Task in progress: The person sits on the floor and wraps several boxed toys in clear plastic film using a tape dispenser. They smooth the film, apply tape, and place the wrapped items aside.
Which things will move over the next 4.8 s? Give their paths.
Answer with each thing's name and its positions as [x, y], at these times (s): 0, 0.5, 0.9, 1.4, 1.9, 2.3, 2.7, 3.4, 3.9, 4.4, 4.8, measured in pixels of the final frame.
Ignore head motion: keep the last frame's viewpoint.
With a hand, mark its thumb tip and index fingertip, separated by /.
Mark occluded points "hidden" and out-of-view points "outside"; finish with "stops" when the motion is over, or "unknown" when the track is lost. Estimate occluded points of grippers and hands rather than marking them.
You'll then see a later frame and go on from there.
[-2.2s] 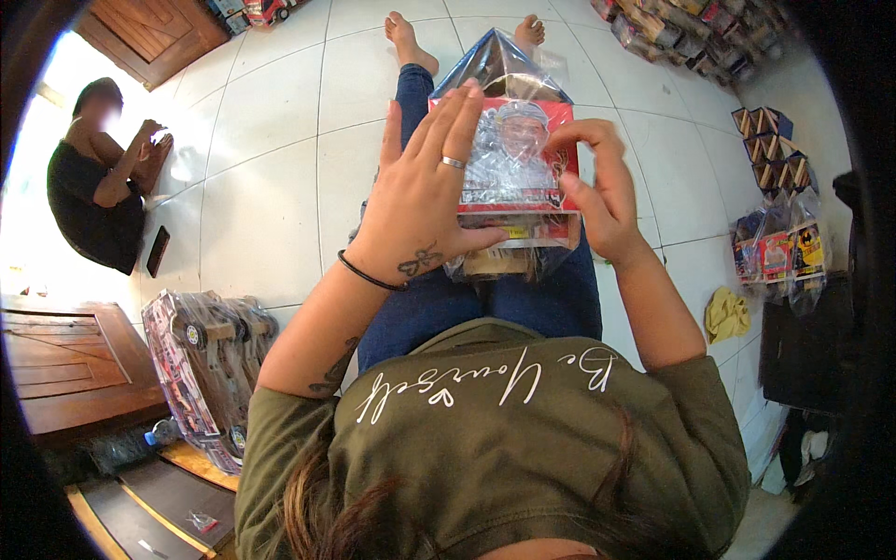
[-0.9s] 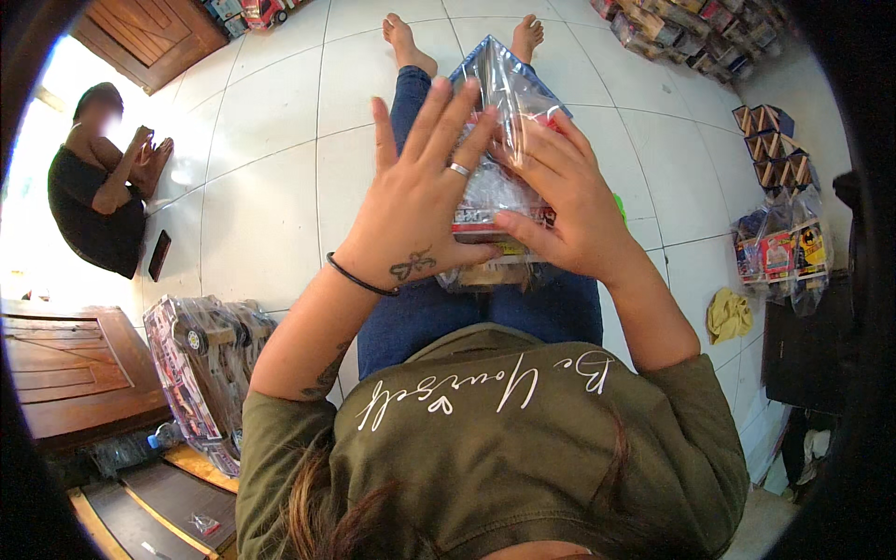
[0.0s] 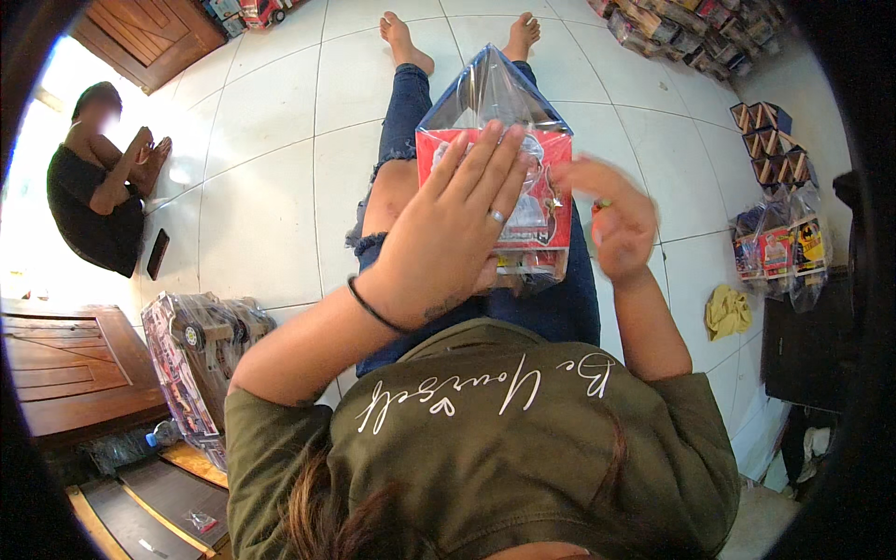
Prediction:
red toy truck in clear plastic: [496, 175] [497, 161] [501, 177] [498, 173] [497, 161] [488, 162] [501, 157] [494, 205] [408, 155] [417, 194] [399, 196]
green and orange tape dispenser: [601, 206] [619, 209] [397, 114] [291, 176] [655, 165] [680, 155] [599, 213] [609, 207] stops
left hand: [496, 256]/[522, 154] [498, 237]/[510, 166] [504, 237]/[514, 168] [501, 218]/[515, 155] [494, 228]/[509, 161] [478, 233]/[493, 169] [477, 171]/[418, 85] [434, 145]/[407, 123] [511, 212]/[547, 187] [395, 229]/[355, 194] [366, 197]/[364, 182]
right hand: [577, 218]/[569, 178] [623, 211]/[625, 221] [519, 97]/[492, 37] [415, 131]/[413, 105] [704, 191]/[674, 155] [653, 190]/[640, 182] [605, 221]/[611, 193] [510, 125]/[488, 124] [417, 75]/[407, 105] [418, 157]/[405, 144] [434, 148]/[412, 119]

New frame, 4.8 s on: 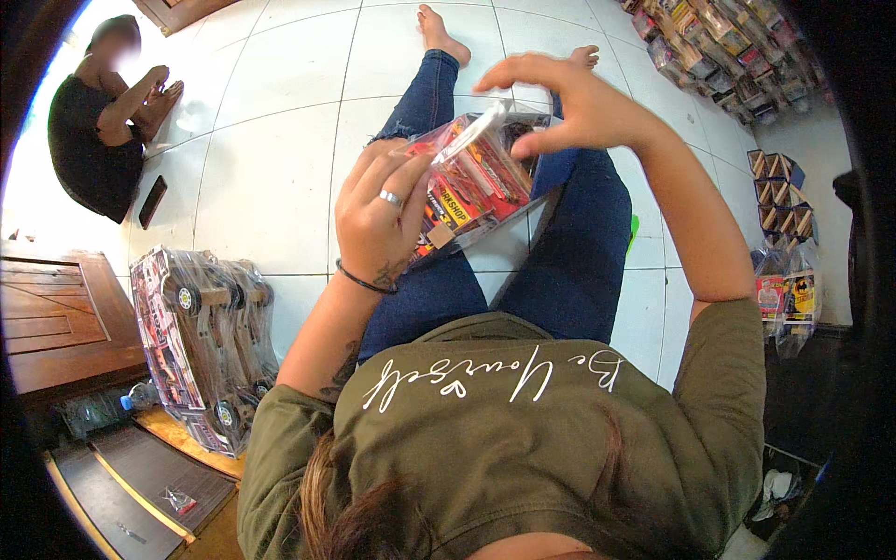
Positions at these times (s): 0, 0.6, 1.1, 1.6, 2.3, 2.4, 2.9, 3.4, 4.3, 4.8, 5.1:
left hand: [420, 175]/[423, 159] [368, 167]/[368, 145] [436, 112]/[445, 126] [454, 127]/[437, 123] [450, 107]/[456, 120] [458, 114]/[452, 117] [456, 117]/[458, 125] [458, 140]/[447, 134] [459, 126]/[462, 141] [453, 146]/[446, 144] [396, 175]/[388, 164]
right hand: [507, 140]/[488, 105] [490, 123]/[488, 113] [484, 128]/[461, 100] [473, 106]/[489, 96] [473, 120]/[481, 96] [473, 129]/[480, 105] [483, 125]/[479, 104] [498, 115]/[493, 93] [483, 142]/[473, 119] [512, 111]/[515, 95] [482, 142]/[485, 131]

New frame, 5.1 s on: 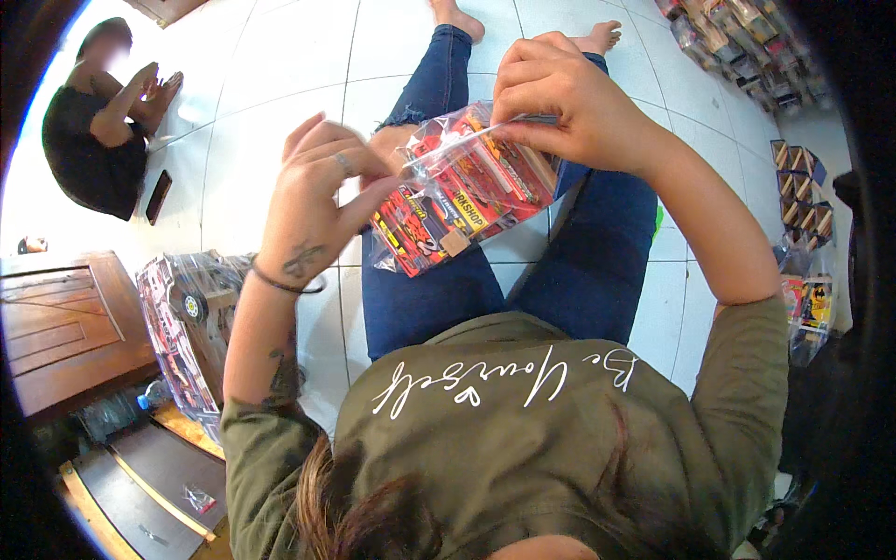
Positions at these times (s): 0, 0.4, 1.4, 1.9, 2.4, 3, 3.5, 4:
left hand: [402, 178]/[392, 165] [469, 142]/[468, 126] [452, 173]/[446, 164] [474, 150]/[469, 134] [482, 154]/[470, 129] [449, 172]/[442, 165] [483, 155]/[474, 141] [479, 139]/[476, 137]

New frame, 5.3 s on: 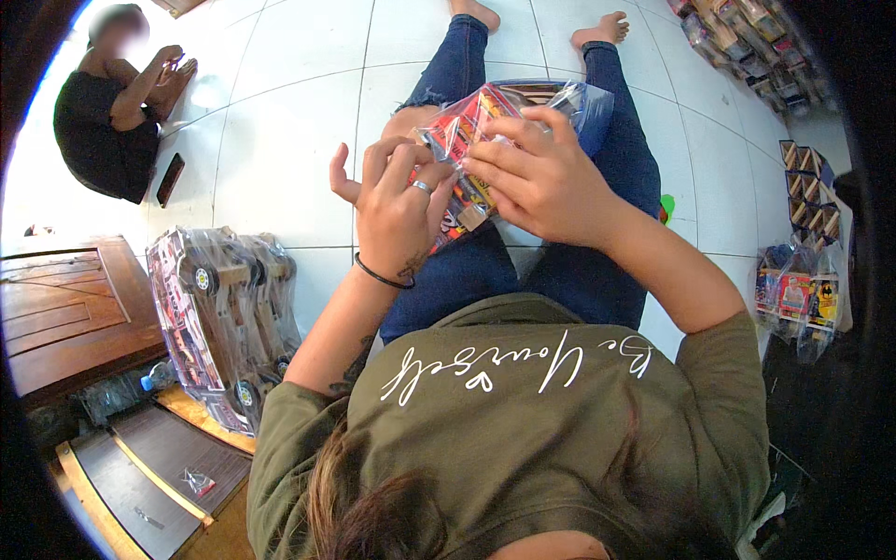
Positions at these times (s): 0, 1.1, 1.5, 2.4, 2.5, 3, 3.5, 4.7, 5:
red toy truck in clear plastic: [490, 151] [507, 150] [498, 152] [491, 152] [488, 152] [496, 154] [509, 142] [483, 109] [254, 183]
green and orange tape dispenser: [665, 210] [665, 210] [659, 209] [433, 80] [437, 91] [590, 274] [528, 281] hidden hidden
left hand: [447, 180]/[445, 174] [483, 230]/[476, 157] [491, 227]/[487, 165] [493, 225]/[493, 165] [492, 226]/[491, 164] [491, 224]/[482, 175] [484, 213]/[472, 149] [408, 167]/[339, 135] [220, 352]/[210, 316]
right hand: [498, 188]/[482, 157] [606, 174]/[619, 145] [663, 206]/[654, 213] [446, 67]/[443, 55] [477, 75]/[464, 58] [621, 307]/[617, 256] [539, 290]/[538, 262] [593, 85]/[574, 78] outside

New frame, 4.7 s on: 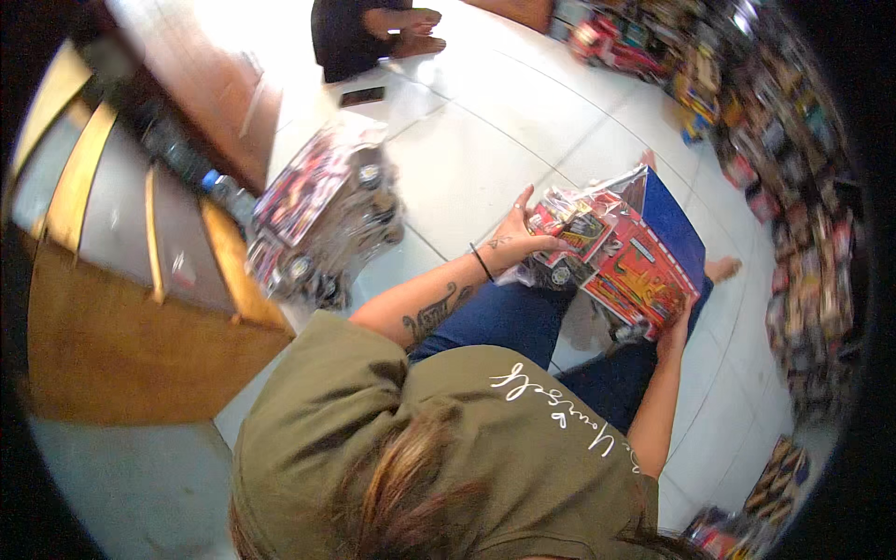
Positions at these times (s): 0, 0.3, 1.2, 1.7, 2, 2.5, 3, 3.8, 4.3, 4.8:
red toy truck in clear plastic: [616, 255] [514, 159] [541, 213] [543, 197] [400, 153] [300, 174] hidden hidden hidden [311, 132]
left hand: [560, 245]/[529, 191] [356, 213]/[366, 190] [436, 355]/[271, 159] [439, 326]/[405, 121] [281, 281]/[253, 222] [226, 270]/[236, 247] [509, 254]/[497, 205] [658, 301]/[708, 288] [696, 308]/[711, 291] [627, 166]/[629, 179]
right hand: [686, 294]/[677, 284] [674, 183]/[664, 149] [634, 194]/[601, 180] [681, 239]/[645, 209] [550, 99]/[529, 89] [391, 124]/[418, 101] [698, 398]/[706, 397] unknown

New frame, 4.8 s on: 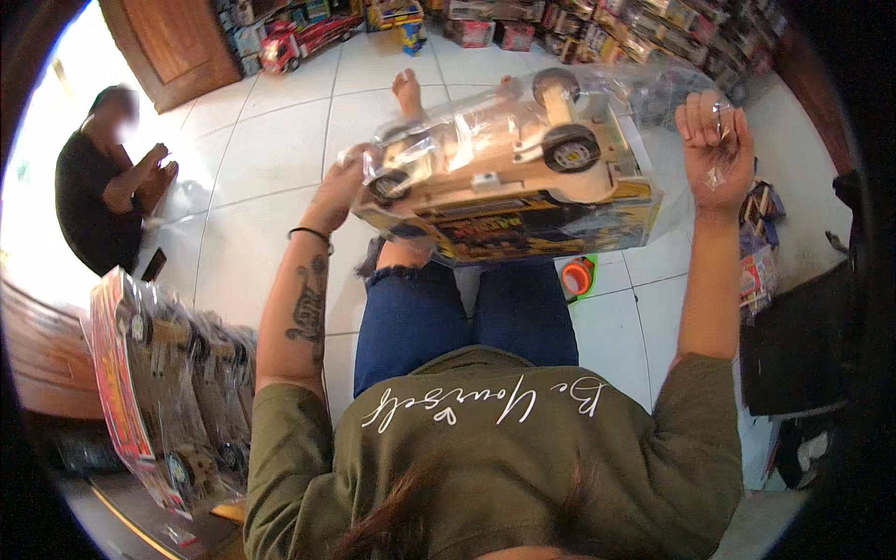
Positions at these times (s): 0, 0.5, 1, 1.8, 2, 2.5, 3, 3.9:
yellow Batman toy truck in clear plastic: [511, 175] [470, 232] [459, 233] [477, 231] [509, 160] [512, 179] [447, 194] [416, 195]
left hand: [357, 152]/[371, 156] [282, 145]/[317, 153] [283, 154]/[304, 152] [201, 170]/[243, 188] [230, 163]/[247, 165] [497, 135]/[472, 117] [334, 142]/[358, 159] [306, 215]/[308, 201]
right hand: [738, 107]/[727, 144] [708, 252]/[686, 265] [592, 280]/[587, 156] [670, 150]/[665, 189] [684, 9]/[678, 48] [369, 111]/[408, 126] [517, 136]/[509, 101] [529, 182]/[506, 176]

